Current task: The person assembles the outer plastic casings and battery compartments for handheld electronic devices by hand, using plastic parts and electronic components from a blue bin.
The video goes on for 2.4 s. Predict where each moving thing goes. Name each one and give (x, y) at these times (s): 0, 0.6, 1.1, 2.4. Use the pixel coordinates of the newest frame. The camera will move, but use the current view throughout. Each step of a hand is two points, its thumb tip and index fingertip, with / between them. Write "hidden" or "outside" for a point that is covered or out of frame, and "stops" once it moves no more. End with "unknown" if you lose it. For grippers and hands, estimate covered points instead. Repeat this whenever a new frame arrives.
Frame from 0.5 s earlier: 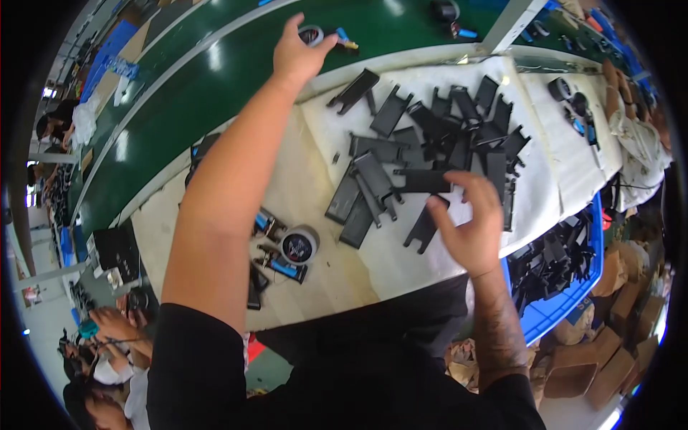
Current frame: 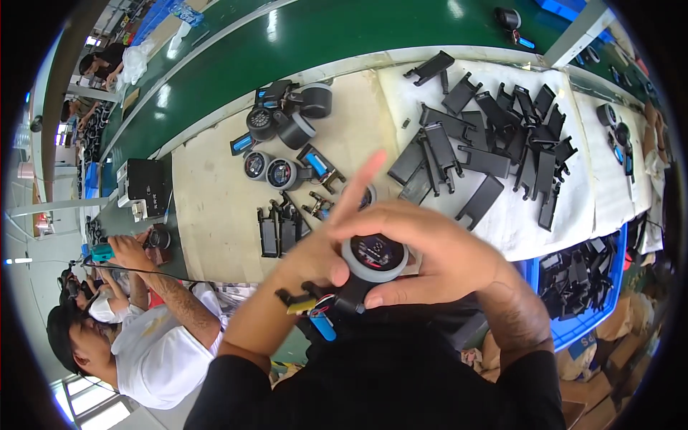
black and gray round-headed device with blue battery: (368, 264) (377, 243) (390, 225) (383, 221)
left hand: (345, 279)/(378, 161) (332, 230)/(356, 215) (351, 235)/(354, 221) (339, 241)/(349, 223)
right hand: (374, 300)/(343, 230) (388, 222)/(378, 218) (383, 251)/(402, 183) (371, 275)/(392, 175)

